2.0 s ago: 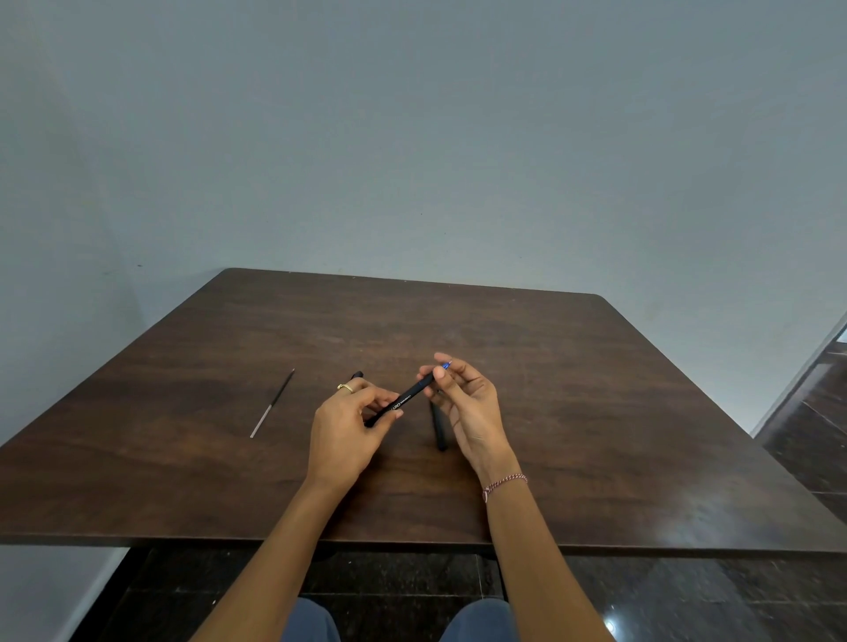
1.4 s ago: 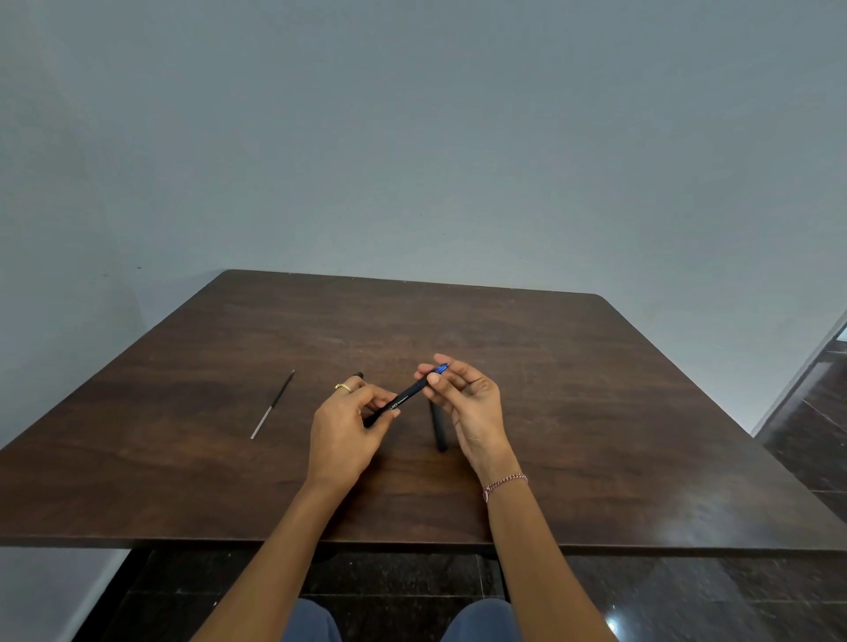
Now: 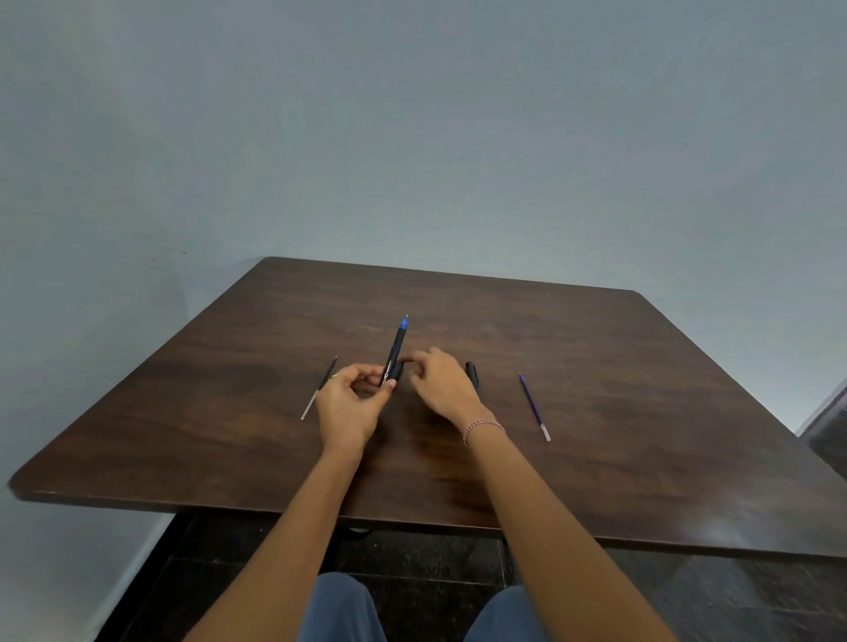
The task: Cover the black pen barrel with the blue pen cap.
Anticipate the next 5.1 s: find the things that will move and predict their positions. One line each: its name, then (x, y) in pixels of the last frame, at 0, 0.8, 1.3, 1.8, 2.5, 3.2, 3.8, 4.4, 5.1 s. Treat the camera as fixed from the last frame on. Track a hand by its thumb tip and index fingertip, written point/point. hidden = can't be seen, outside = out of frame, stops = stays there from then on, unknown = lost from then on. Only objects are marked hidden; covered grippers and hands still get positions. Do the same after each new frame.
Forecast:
black pen with blue tip: (394, 353) (388, 349) (397, 353) (451, 367) (452, 375) (452, 374) (468, 361) (486, 361) (484, 365)
black pen cap with blue clip: (398, 371) (423, 358) (513, 345) (515, 342) (510, 341) (483, 346) (504, 336) (520, 339) (519, 339)
left hand: (392, 383)/(385, 371) (388, 377)/(379, 369) (395, 381)/(387, 369) (440, 386)/(440, 373) (441, 389)/(443, 377) (447, 388)/(446, 372) (442, 388)/(439, 371) (451, 394)/(447, 373) (453, 400)/(446, 383)
right hand: (414, 369)/(401, 359) (427, 370)/(428, 364) (507, 352)/(527, 335) (507, 346)/(533, 336) (501, 345)/(527, 334) (459, 367)/(495, 333) (481, 355)/(518, 325) (491, 350)/(534, 319) (475, 360)/(528, 321)

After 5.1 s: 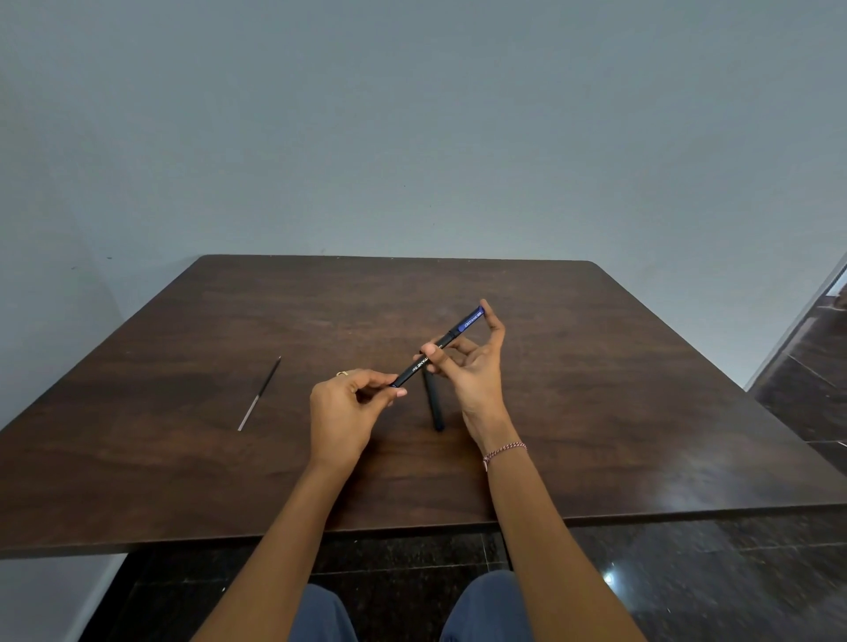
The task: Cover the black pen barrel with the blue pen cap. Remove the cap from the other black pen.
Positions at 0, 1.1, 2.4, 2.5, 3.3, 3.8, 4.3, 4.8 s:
black pen with blue tip: (433, 352) (447, 357) (573, 383) (572, 384) (564, 386) stops
black pen cap with blue clip: (467, 322) (471, 324) (555, 359) (555, 359) (546, 359) stops
black pen barrel: (433, 396) (433, 396) (433, 396) (433, 396) (433, 396) (433, 396) (433, 396) (426, 371)
left hand: (404, 392)/(395, 375) (431, 404)/(417, 391) (607, 417)/(533, 351) (607, 416)/(534, 351) (585, 392)/(516, 330) (462, 384)/(413, 340) (457, 432)/(421, 354) (442, 417)/(410, 350)
right hand: (423, 348)/(476, 301) (476, 321)/(474, 305) (574, 323)/(566, 342) (573, 324)/(566, 342) (575, 323)/(556, 339) (578, 292)/(561, 318) (433, 336)/(428, 335) (419, 376)/(428, 354)

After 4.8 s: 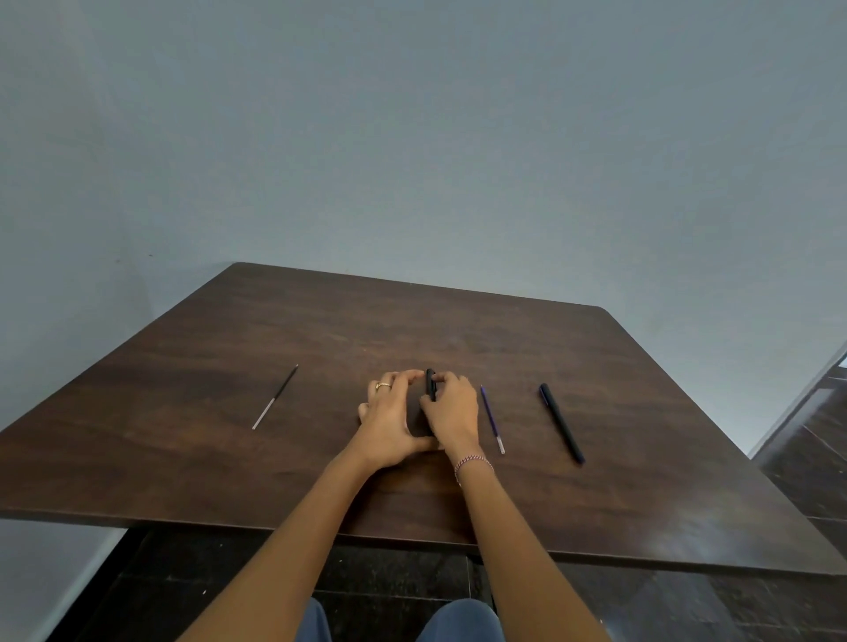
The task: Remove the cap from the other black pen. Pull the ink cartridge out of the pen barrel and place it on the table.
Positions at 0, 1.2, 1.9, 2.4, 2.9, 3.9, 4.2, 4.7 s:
black pen barrel: (431, 393) (408, 387) (396, 387) (401, 387) (405, 388) (404, 382) (403, 384) (402, 392)
black pen cap with blue clip: (430, 381) (398, 343) (391, 335) (392, 338) (358, 347) (380, 389) stops
left hand: (443, 439)/(419, 371) (399, 352)/(416, 352) (394, 342)/(410, 346) (397, 347)/(401, 340) (363, 354)/(351, 348) (390, 343)/(408, 334) (399, 350)/(415, 336) (406, 355)/(403, 337)
right hand: (425, 397)/(435, 378) (406, 381)/(398, 377) (394, 396)/(387, 389) (397, 391)/(395, 386) (400, 390)/(398, 382) (401, 387)/(399, 374) (400, 391)/(396, 377) (394, 397)/(396, 383)

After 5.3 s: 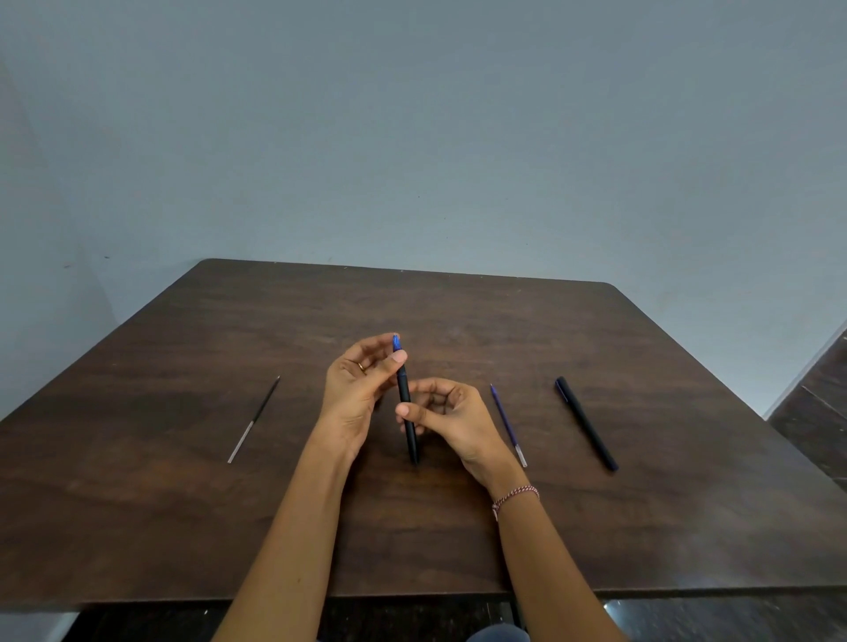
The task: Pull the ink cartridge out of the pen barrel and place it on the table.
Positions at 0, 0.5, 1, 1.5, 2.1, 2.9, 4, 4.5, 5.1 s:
black pen barrel: (406, 406) (408, 407) (410, 408) (411, 410) (412, 411) (410, 413) (406, 434) (419, 405) (419, 403)
black and blue pen tip section: (398, 351) (398, 350) (402, 347) (397, 348) (394, 349) (406, 347) (336, 331) (343, 372) hidden
blue ink cartridge: hidden hidden hidden hidden hidden hidden (383, 368) (417, 346) (416, 343)
left hand: (401, 356)/(398, 337) (393, 357)/(395, 327) (380, 340)/(403, 328) (397, 348)/(401, 336) (393, 349)/(399, 330) (403, 358)/(408, 334) (342, 334)/(332, 327) (340, 379)/(333, 371) (365, 352)/(357, 339)
right hand: (396, 409)/(398, 390) (398, 406)/(400, 386) (401, 403)/(401, 382) (400, 406)/(400, 384) (400, 402)/(401, 369) (401, 400)/(405, 369) (392, 419)/(392, 388) (410, 391)/(417, 361) (407, 393)/(420, 361)

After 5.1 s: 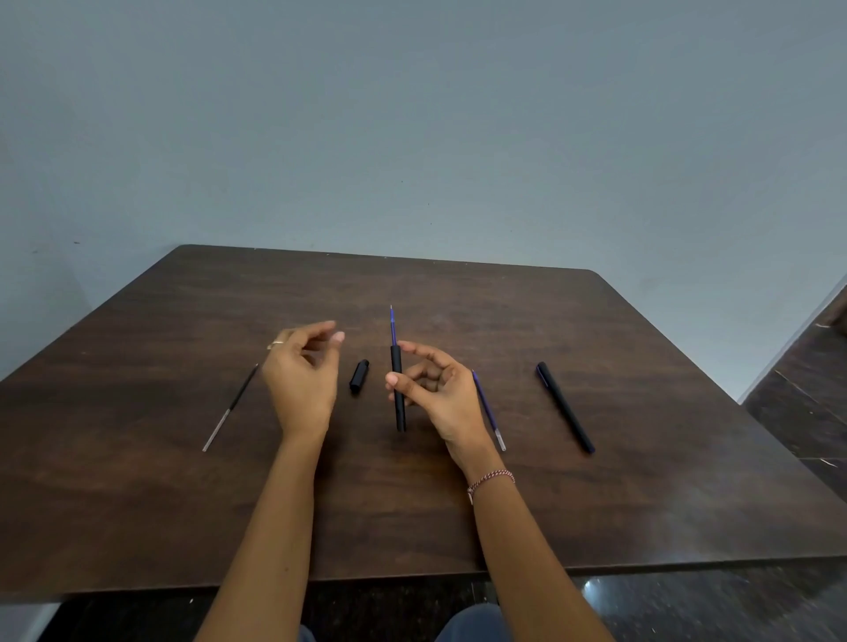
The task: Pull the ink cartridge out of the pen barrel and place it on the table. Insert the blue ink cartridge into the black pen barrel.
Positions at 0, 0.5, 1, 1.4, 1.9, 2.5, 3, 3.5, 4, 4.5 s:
black pen barrel: (398, 388) (390, 398) (388, 405) (389, 403) (393, 399) (396, 392) (399, 377) (386, 382) (389, 386) (392, 392)
blue ink cartridge: (393, 327) (368, 337) (338, 338) (302, 318) (210, 397) (213, 401) stops
blue ink cartridge: (488, 410) (488, 410) (488, 410) (488, 410) (488, 410) (488, 410) (488, 410) (489, 408) (489, 405) (445, 370)
left hand: (345, 338)/(336, 325) (372, 342)/(366, 333) (323, 319)/(315, 316) (290, 291)/(284, 286) (233, 362)/(229, 363) (264, 330)/(253, 323) (402, 403)/(384, 382) (388, 400)/(373, 388) (391, 403)/(380, 389) (392, 410)/(385, 394)
right hand: (387, 379)/(399, 346) (376, 392)/(383, 361) (373, 400)/(375, 371) (375, 395)/(379, 370) (377, 390)/(385, 367) (383, 383)/(393, 354) (389, 378)/(402, 341) (440, 354)/(439, 334) (483, 395)/(494, 377) (443, 361)/(452, 336)

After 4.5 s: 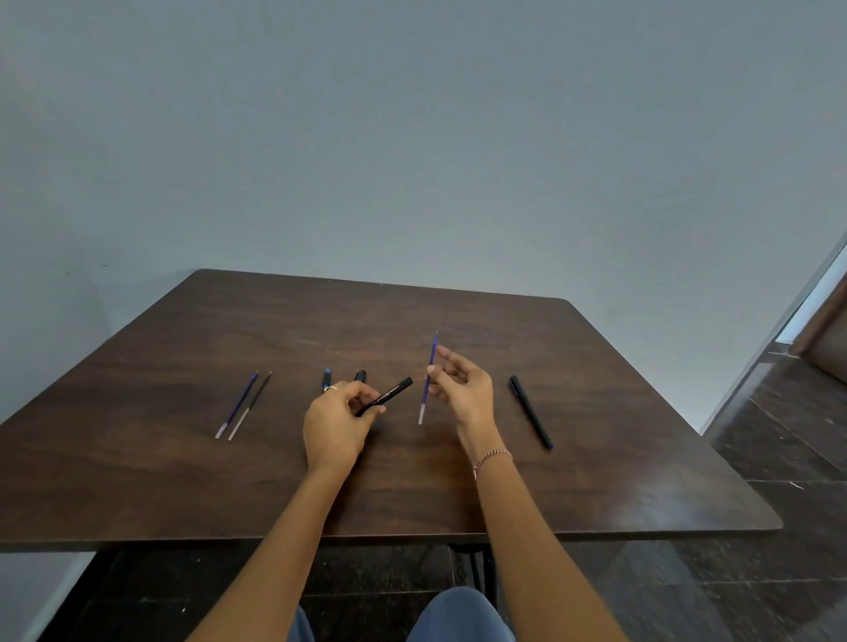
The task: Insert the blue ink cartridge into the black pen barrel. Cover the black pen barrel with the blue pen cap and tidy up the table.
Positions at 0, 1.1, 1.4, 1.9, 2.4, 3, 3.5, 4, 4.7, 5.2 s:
black pen barrel: (385, 396) (386, 401) (389, 398) (391, 396) (374, 382) (322, 380) (317, 377) (318, 377) (352, 393) (358, 405)
black and blue pen tip section: (327, 379) (327, 379) (327, 379) (327, 379) (327, 379) (327, 379) (327, 379) (369, 374) (425, 367) (440, 363)
blue ink cartridge: (429, 379) (457, 370) (430, 367) (428, 365) (390, 342) (331, 338) (321, 333) (326, 335) (382, 359) (402, 379)
left hand: (384, 411)/(379, 397) (384, 412)/(381, 399) (389, 413)/(385, 400) (388, 413)/(384, 400) (377, 399)/(369, 389) (323, 396)/(313, 384) (321, 396)/(311, 382) (320, 397)/(313, 385) (351, 413)/(349, 401) (354, 416)/(355, 401)
right hand: (428, 371)/(436, 351) (453, 367)/(465, 362) (414, 381)/(421, 377) (417, 372)/(431, 343) (435, 359)/(472, 328) (421, 369)/(427, 357) (330, 358)/(328, 356) (326, 369)/(327, 371) (422, 378)/(439, 353) (434, 368)/(454, 352)

